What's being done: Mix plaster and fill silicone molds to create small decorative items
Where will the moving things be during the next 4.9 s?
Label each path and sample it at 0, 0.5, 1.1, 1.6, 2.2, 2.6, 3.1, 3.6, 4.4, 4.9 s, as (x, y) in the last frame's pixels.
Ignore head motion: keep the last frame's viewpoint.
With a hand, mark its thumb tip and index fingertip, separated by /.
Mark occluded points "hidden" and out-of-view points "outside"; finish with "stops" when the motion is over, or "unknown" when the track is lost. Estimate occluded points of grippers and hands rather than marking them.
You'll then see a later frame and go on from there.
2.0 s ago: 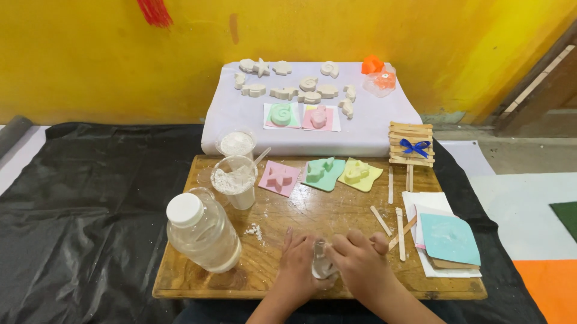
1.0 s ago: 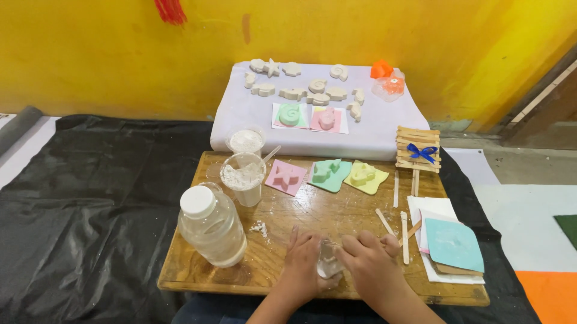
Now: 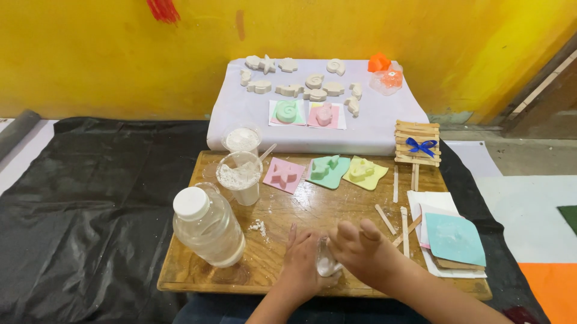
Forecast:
wooden stirring stick: (331, 242) (330, 241) (345, 248) (350, 258) (334, 246) (337, 244) (337, 254) (337, 266) (338, 252) (351, 248)
left hand: (339, 274)/(326, 241) (338, 277)/(327, 240) (341, 276)/(328, 239) (340, 284)/(329, 240) (339, 278)/(328, 238) (338, 279)/(329, 240) (339, 278)/(328, 239) (341, 278)/(328, 240) (341, 276)/(325, 240) (337, 288)/(320, 233)
right hand: (347, 249)/(347, 254) (351, 247)/(351, 252) (368, 244)/(373, 258) (360, 247)/(367, 262) (353, 254)/(348, 259) (365, 248)/(353, 257) (359, 256)/(346, 264) (365, 258)/(353, 266) (367, 250)/(350, 250) (346, 319)/(336, 311)

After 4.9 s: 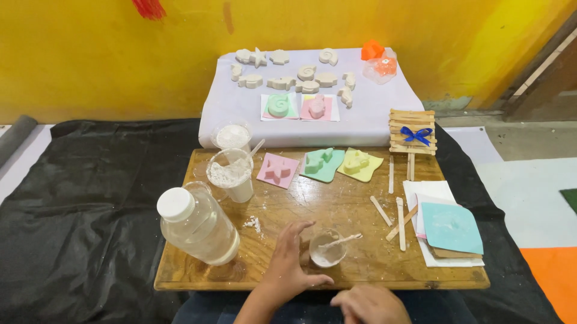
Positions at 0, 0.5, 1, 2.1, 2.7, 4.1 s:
clear plastic water bottle: (200, 227) (200, 227) (200, 227) (200, 227) (200, 227) (241, 244)
left hand: (331, 280)/(312, 226) (282, 259)/(287, 245) (283, 260)/(287, 245) (301, 256)/(293, 250) (291, 248)/(290, 246) (271, 253)/(214, 219)
right hand: (341, 309)/(331, 302) (300, 321)/(298, 321) (328, 276)/(325, 274) (326, 256)/(309, 251) (305, 275)/(290, 269) (221, 237)/(243, 210)

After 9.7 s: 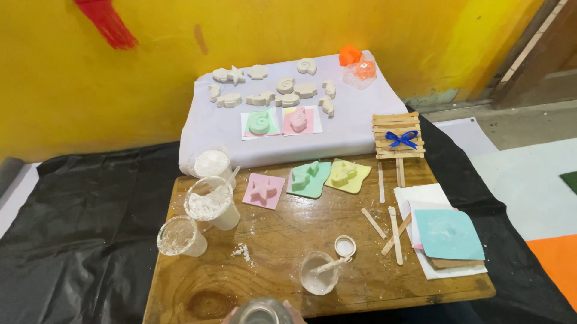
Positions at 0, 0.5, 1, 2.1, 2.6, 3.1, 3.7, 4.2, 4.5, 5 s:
clear plastic water bottle: hidden hidden (178, 270) (181, 274) (184, 284) (183, 273) (182, 271) (181, 278) (176, 279) (178, 269)
white bottle cap: (344, 246) (344, 246) (349, 243) hidden hidden hidden hidden hidden (134, 257) (141, 252)

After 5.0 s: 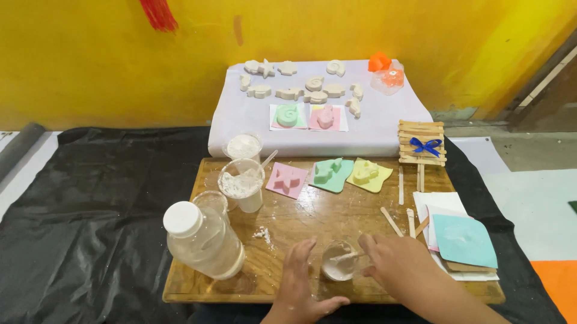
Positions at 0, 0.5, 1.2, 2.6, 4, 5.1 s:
wooden stirring stick: (348, 257) (347, 256) (339, 266) (344, 248) stops
left hand: (346, 298)/(314, 243) (351, 278)/(338, 244) (351, 276)/(337, 251) (351, 277)/(338, 252) (350, 278)/(338, 250) (351, 278)/(333, 244)
right hand: (364, 268)/(370, 251) (366, 254)/(365, 257) (355, 253)/(351, 260) (374, 259)/(358, 255) (370, 259)/(355, 257) (367, 258)/(360, 268)

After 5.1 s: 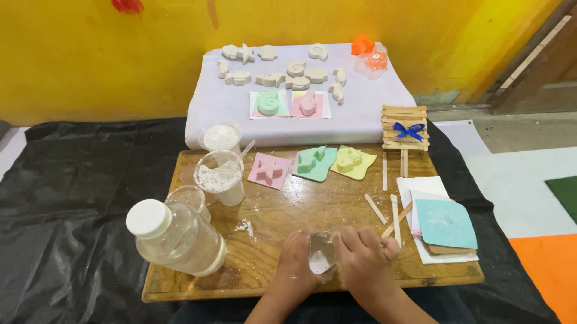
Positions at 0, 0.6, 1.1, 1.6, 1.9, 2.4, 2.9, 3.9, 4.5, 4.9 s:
small clear plastic mixing cup: (321, 253) (317, 254) (318, 255) (321, 255) (317, 255) (310, 258) (306, 254) (308, 246) (306, 248) (307, 253)
wooden stirring stick: (329, 240) hidden hidden (322, 245) (321, 250) (324, 245) (324, 245) (319, 243) (304, 251) (305, 248)
pink starfish silicone mold: (269, 170) (269, 170) (269, 170) (269, 170) (269, 170) (264, 172) (284, 168) (334, 210) stops
left hand: (335, 268)/(317, 236) (332, 268)/(316, 236) (330, 268)/(318, 241) (332, 269)/(319, 244) (328, 266)/(314, 242) (312, 268)/(296, 239) (310, 255)/(294, 235) (320, 262)/(300, 233) (319, 257)/(303, 236) (320, 256)/(305, 234)
right hand: (351, 248)/(343, 258) (337, 249)/(327, 249) (343, 254)/(329, 252) (351, 249)/(337, 247) (340, 243)/(326, 242) (288, 173)/(262, 161) (293, 169)/(284, 160) (326, 237)/(327, 226) (316, 255)/(313, 249) (322, 251)/(315, 246)

